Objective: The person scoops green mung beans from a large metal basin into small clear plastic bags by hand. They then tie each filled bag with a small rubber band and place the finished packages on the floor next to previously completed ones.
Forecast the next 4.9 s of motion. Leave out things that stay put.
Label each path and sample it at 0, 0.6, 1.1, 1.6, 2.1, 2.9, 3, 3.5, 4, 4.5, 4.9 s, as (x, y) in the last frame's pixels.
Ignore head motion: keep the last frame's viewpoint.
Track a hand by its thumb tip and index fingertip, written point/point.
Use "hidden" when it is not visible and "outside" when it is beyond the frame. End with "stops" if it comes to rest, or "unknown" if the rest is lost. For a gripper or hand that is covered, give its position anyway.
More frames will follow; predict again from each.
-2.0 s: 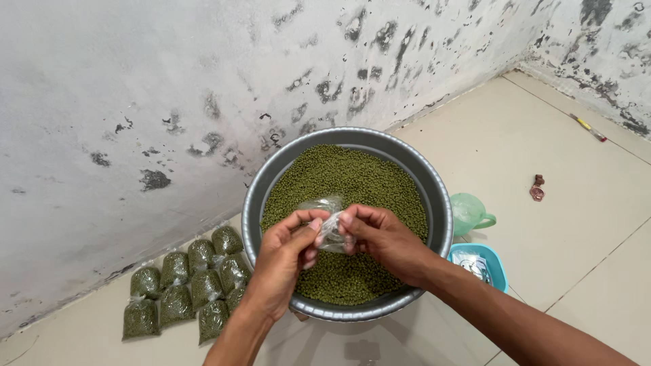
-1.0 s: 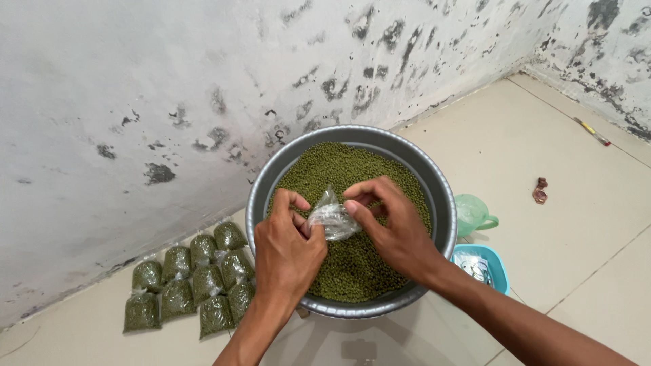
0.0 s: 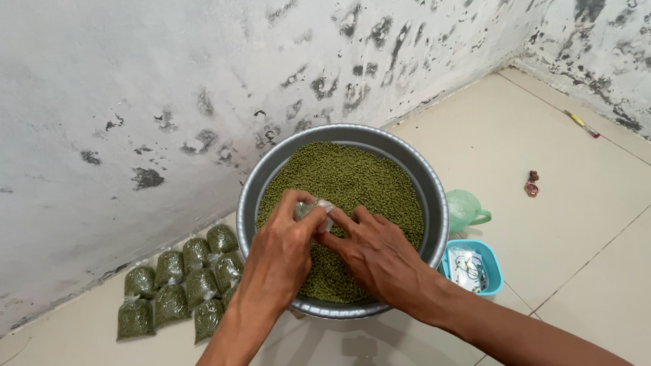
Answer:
small clear plastic bag: (316, 213) (309, 225) (311, 216) (298, 213) (309, 215) (324, 220) (326, 220) (329, 216) (327, 215) (324, 214) (322, 215)
left hand: (303, 230)/(322, 224) (306, 228)/(305, 223) (292, 223)/(297, 211) (268, 218)/(279, 213) (281, 216)/(289, 217) (303, 214)/(315, 211) (305, 215)/(316, 211) (311, 215)/(322, 205) stops
right hand: (349, 248)/(318, 232) (339, 271)/(315, 250) (351, 214)/(339, 196) (347, 196)/(358, 177) (350, 220)/(359, 204) (367, 177)/(351, 196) (368, 175)/(349, 194) (362, 175)/(343, 192) (360, 201)/(339, 191) (362, 196)/(341, 193) (357, 185)/(339, 191)

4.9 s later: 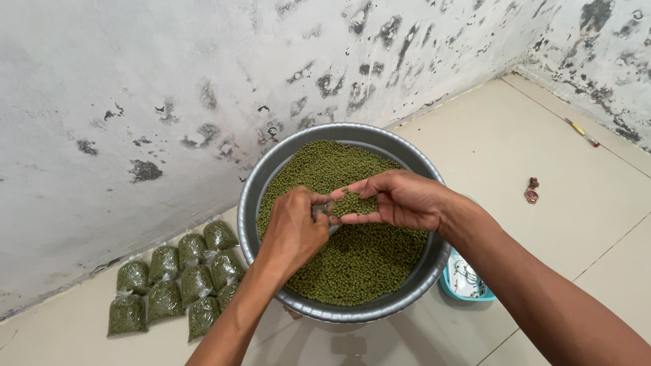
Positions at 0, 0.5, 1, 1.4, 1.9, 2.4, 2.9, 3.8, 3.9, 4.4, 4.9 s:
small clear plastic bag: (325, 218) (326, 217) (327, 215) (318, 205) (315, 210) (315, 213) (322, 210) (322, 216) (322, 216) (323, 218) (320, 211)
left hand: (318, 215)/(326, 206) (319, 214)/(324, 203) (320, 212)/(324, 196) (297, 206)/(311, 190) (297, 210)/(310, 192) (297, 212)/(306, 201) (304, 211)/(321, 197) (310, 209)/(324, 193) (309, 210)/(323, 197) (311, 212)/(319, 196) (303, 209)/(316, 192)
right hand: (363, 188)/(344, 194) (359, 192)/(337, 202) (352, 182)/(328, 185) (376, 177)/(365, 182) (340, 233)/(347, 219) (350, 189)/(339, 205) (363, 173)/(341, 190) (349, 177)/(333, 194) (348, 176)/(334, 193) (343, 178)/(326, 188) (367, 171)/(351, 174)

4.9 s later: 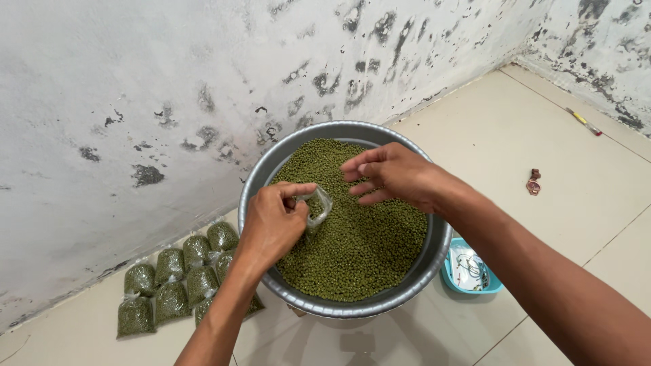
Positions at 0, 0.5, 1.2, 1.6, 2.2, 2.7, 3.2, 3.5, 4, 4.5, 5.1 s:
left hand: (299, 207)/(312, 190) (289, 208)/(300, 188) (288, 211)/(301, 192) (290, 209)/(302, 190) (301, 208)/(313, 190) (311, 198)/(322, 179) (301, 194)/(308, 179) (299, 194)/(307, 180) (297, 192)/(303, 177) (292, 192)/(305, 181) (297, 209)/(293, 210)
right hand: (362, 166)/(347, 170) (356, 165)/(352, 176) (341, 182)/(345, 196) (339, 184)/(346, 198) (353, 171)/(337, 187) (347, 155)/(331, 176) (339, 152)/(324, 173) (332, 152)/(322, 171) (321, 152)/(306, 168) (320, 173)/(326, 182) (313, 191)/(313, 187)

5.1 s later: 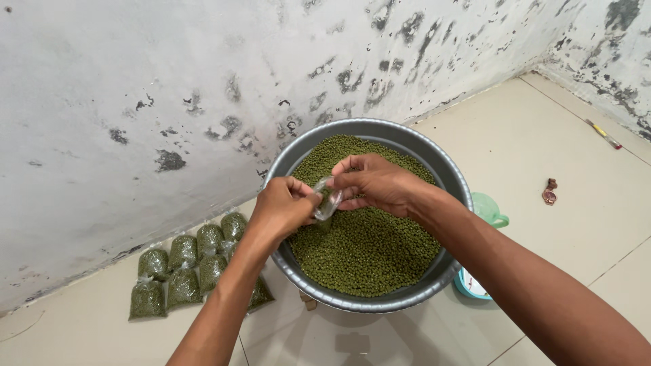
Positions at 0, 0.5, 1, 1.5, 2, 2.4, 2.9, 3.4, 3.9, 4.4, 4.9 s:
left hand: (316, 200)/(311, 202) (306, 203)/(311, 200) (321, 182)/(323, 170) (317, 200)/(322, 184) (323, 193)/(329, 182) (326, 205)/(331, 187) (324, 194)/(333, 183) (319, 187)/(329, 177) (324, 188)/(326, 176) (320, 190)/(328, 176) (315, 186)/(325, 179)
right hand: (334, 184)/(334, 180) (331, 182)/(334, 179) (328, 184)/(331, 180) (349, 177)/(348, 175) (369, 199)/(380, 218) (364, 197)/(366, 213) (376, 166)/(359, 179) (359, 144)/(343, 160) (354, 149)/(344, 167) (345, 164)/(339, 168) (337, 166)/(331, 161)

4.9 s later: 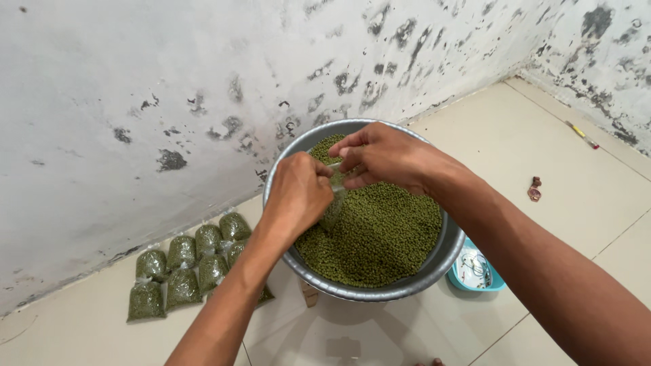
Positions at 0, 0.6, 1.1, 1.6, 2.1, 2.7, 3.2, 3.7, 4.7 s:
small clear plastic bag: (333, 200) (325, 187) (317, 180) (322, 184) (325, 184) (326, 187) (327, 181) (329, 174) (329, 179)
left hand: (319, 181)/(328, 174) (300, 179)/(316, 167) (296, 176)/(311, 162) (303, 180)/(315, 165) (310, 176)/(324, 165) (322, 170)/(328, 152) (323, 173)/(329, 155) (322, 171)/(328, 154) (315, 175)/(328, 157)
right hand: (342, 160)/(334, 156) (373, 148)/(366, 157) (350, 159)/(348, 177) (357, 164)/(346, 174) (366, 135)/(357, 147) (357, 130)/(346, 147) (352, 132)/(340, 151) (364, 123)/(353, 125) (366, 182)/(366, 199)

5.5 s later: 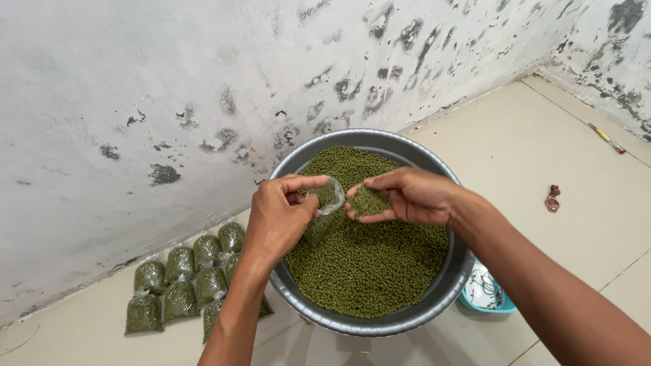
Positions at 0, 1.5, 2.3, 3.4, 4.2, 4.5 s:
small clear plastic bag: (324, 205) (317, 218) (329, 191) (323, 190) (327, 188) (330, 194)
left hand: (310, 201)/(323, 179) (304, 197)/(312, 175) (308, 187)/(315, 163) (304, 185)/(309, 163) (311, 182)/(317, 159) (318, 183)/(322, 158)
right hand: (369, 177)/(350, 193) (336, 156)/(323, 176) (390, 154)/(385, 170) (356, 205)/(357, 221) (370, 140)/(352, 158) (349, 134)/(335, 154)

